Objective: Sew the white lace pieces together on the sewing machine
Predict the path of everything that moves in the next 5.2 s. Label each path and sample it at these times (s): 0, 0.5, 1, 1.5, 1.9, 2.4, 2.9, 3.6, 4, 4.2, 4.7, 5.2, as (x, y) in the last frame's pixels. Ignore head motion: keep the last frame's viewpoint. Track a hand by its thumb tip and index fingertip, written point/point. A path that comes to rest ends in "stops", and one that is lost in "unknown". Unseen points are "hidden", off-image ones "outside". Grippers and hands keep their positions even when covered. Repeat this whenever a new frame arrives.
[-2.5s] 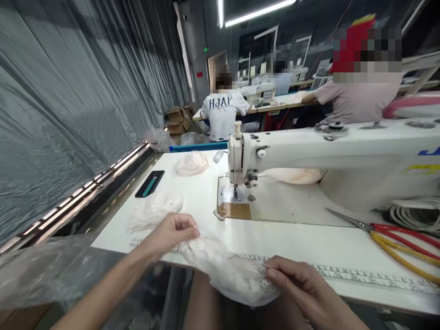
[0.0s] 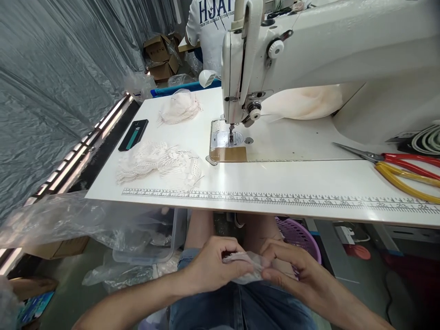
white lace piece with sheer mesh: (249, 267) (252, 270) (254, 268) (258, 283) (253, 281) (248, 276) (242, 271) (244, 275) (251, 283) (271, 297) (245, 241) (216, 176)
left hand: (255, 266)/(250, 270) (250, 285)/(259, 277) (243, 261)/(249, 266) (248, 263)/(241, 266) (249, 275)/(243, 274) (252, 279)/(244, 276) (248, 285)/(243, 271) (253, 286)/(243, 281) (259, 298)/(249, 290) (289, 311)/(280, 297) (261, 236)/(251, 232) (221, 145)/(227, 149)
right hand: (261, 272)/(269, 280) (262, 281)/(261, 278) (300, 263)/(293, 253) (263, 285)/(263, 292) (274, 308)/(261, 289) (258, 285)/(260, 282) (247, 270)/(257, 279) (251, 281)/(257, 285) (273, 295)/(273, 300) (282, 266)/(269, 257) (265, 228)/(254, 239) (243, 149)/(236, 158)

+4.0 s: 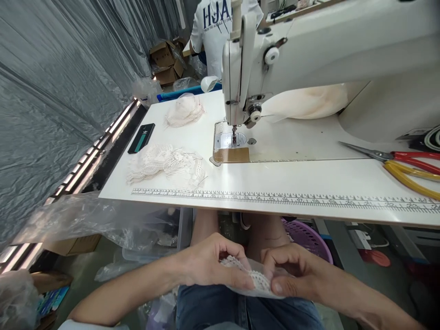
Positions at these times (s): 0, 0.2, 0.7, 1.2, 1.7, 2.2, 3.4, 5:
white lace piece with sheer mesh: (253, 279) (269, 288) (247, 238) (219, 176) (223, 165) (220, 160) (226, 140) hidden
left hand: (260, 292)/(252, 286) (285, 300)/(279, 289) (262, 232)/(252, 229) (224, 146)/(230, 149) (222, 148)/(232, 139) (222, 143)/(227, 142) (229, 142)/(229, 151) unknown
right hand: (274, 290)/(275, 295) (282, 261)/(269, 252) (266, 226)/(256, 236) (245, 150)/(239, 158) (246, 149)/(238, 153) (250, 148)/(239, 144) (249, 146)/(241, 147) unknown

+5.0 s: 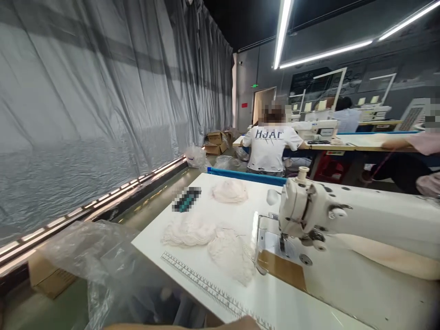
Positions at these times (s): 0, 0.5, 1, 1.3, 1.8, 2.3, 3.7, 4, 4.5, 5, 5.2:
white lace piece: (232, 254) (234, 252) outside outside outside outside hidden hidden hidden hidden hidden

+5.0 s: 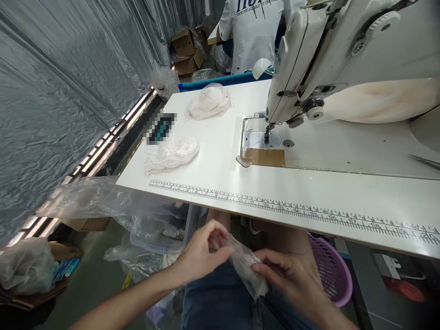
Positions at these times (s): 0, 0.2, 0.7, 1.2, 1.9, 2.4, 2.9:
white lace piece with sheer mesh: (246, 266) (254, 278) (251, 283) (252, 287) (258, 285) stops
left hand: (238, 250)/(232, 237) (252, 292)/(251, 259) (250, 303)/(247, 287) (244, 288)/(249, 284) (240, 294)/(252, 286) (252, 296)/(255, 291) (256, 298)/(251, 291)
right hand: (251, 262)/(248, 270) (261, 274)/(259, 283) (261, 290)/(263, 291) (260, 282)/(264, 287) (260, 279)/(268, 285) (260, 286)/(265, 289) (263, 287)/(268, 291)

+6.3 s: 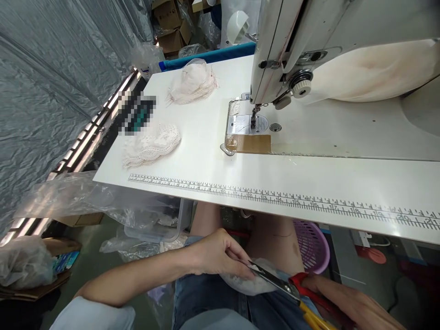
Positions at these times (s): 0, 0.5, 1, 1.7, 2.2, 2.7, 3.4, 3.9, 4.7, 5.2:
white lace piece with sheer mesh: (250, 278) (254, 282) (255, 280) (248, 280) (243, 271) (222, 254) (198, 241) (202, 241) (159, 112) (197, 84)
red and yellow scissors: hidden hidden (305, 284) (270, 268) (329, 212) (377, 166) (377, 166) (377, 166) hidden hidden
left hand: (263, 283)/(259, 273) (259, 285)/(259, 273) (260, 285)/(260, 269) (258, 285)/(258, 275) (245, 274)/(247, 264) (217, 257)/(222, 246) (193, 245)/(204, 234) (194, 246)/(205, 235) (121, 110)/(141, 99) (184, 80)/(183, 77)

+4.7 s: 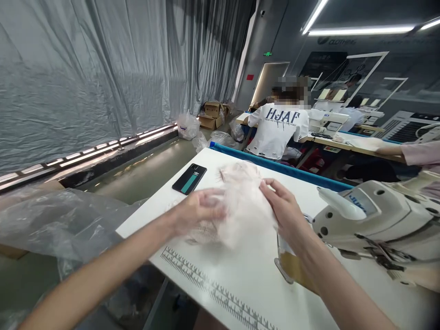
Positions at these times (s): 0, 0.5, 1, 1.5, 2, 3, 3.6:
white lace piece with sheer mesh: (244, 211) (245, 175) stops
white lace piece: (196, 226) (196, 226) (196, 226) (196, 226) (202, 223) (228, 213) outside
left hand: (232, 209)/(232, 191) (238, 169)/(236, 165) (231, 197)/(238, 189) (226, 229)/(227, 227) (220, 215)/(221, 218) (193, 187)/(197, 189) (288, 257)/(285, 257)
right hand: (260, 180)/(258, 185) (258, 164)/(261, 164) (246, 195)/(246, 196) (230, 216)/(245, 229) (229, 216)/(233, 232) unknown

